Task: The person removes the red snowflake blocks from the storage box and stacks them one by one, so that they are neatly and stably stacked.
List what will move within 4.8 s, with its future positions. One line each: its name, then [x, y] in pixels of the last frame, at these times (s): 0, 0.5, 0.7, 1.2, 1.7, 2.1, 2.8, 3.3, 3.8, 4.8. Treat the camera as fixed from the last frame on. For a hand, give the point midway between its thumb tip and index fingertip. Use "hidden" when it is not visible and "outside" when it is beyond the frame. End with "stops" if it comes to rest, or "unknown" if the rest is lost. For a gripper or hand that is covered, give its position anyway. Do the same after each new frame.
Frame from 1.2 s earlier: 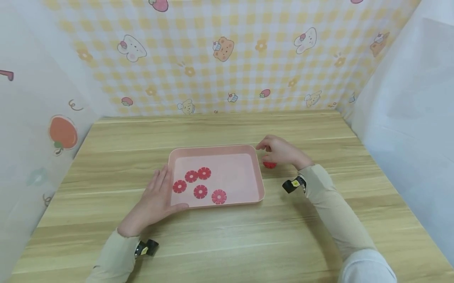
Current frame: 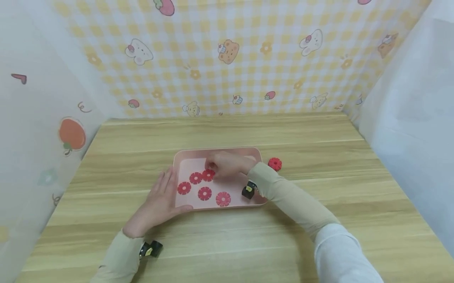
red snowflake block: [209, 175] [208, 175] [208, 175] [218, 167] [238, 156] [256, 153] [274, 158] [275, 161] stops
right hand: [206, 175] [203, 178] [205, 178] [214, 171] [235, 158] [252, 155] [271, 160] [273, 164] [273, 160] [235, 161]

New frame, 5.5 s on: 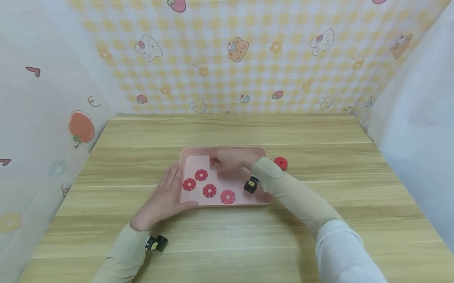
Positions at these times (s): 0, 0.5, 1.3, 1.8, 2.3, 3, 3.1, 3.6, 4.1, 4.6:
red snowflake block: [201, 175] [201, 175] [204, 176] [217, 169] [243, 158] [278, 154] [280, 156] [281, 161] stops
right hand: [211, 171] [196, 177] [199, 181] [215, 174] [238, 161] [272, 156] [275, 157] [278, 162] [276, 160] [255, 159]

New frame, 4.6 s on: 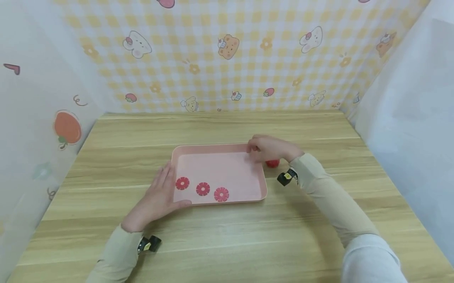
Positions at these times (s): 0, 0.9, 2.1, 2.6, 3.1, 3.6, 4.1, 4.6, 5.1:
red snowflake block: [221, 194] [221, 194] [212, 181] [210, 177] [210, 178] [216, 171] [237, 159] [264, 154] [273, 156]
right hand: [248, 157] [208, 177] [204, 176] [207, 180] [206, 182] [212, 177] [233, 162] [260, 156] [270, 158]

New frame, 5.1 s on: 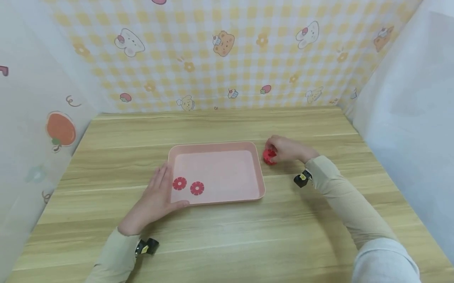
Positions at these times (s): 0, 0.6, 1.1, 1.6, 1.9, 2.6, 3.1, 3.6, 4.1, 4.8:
red snowflake block: [197, 188] [197, 188] [197, 188] [197, 188] [197, 188] [203, 182] [207, 179] [221, 163] [249, 149] [270, 155]
right hand: [267, 156] [265, 156] [233, 163] [201, 180] [192, 190] [198, 188] [204, 182] [217, 166] [243, 153] [268, 156]

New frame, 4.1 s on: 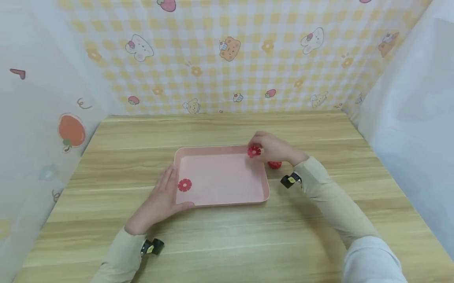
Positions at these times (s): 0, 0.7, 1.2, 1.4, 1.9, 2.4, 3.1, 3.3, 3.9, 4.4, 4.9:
red snowflake block: [254, 151] [275, 157] [274, 161] stops
red snowflake block: [184, 185] [184, 185] [184, 185] [184, 185] [184, 185] [184, 185] [184, 186] [186, 186] [196, 180] [214, 166] [246, 152]
right hand: [248, 155] [272, 158] [271, 157] [265, 154] [236, 157] [206, 173] [181, 191] [182, 191] [193, 183] [211, 172] [240, 156]

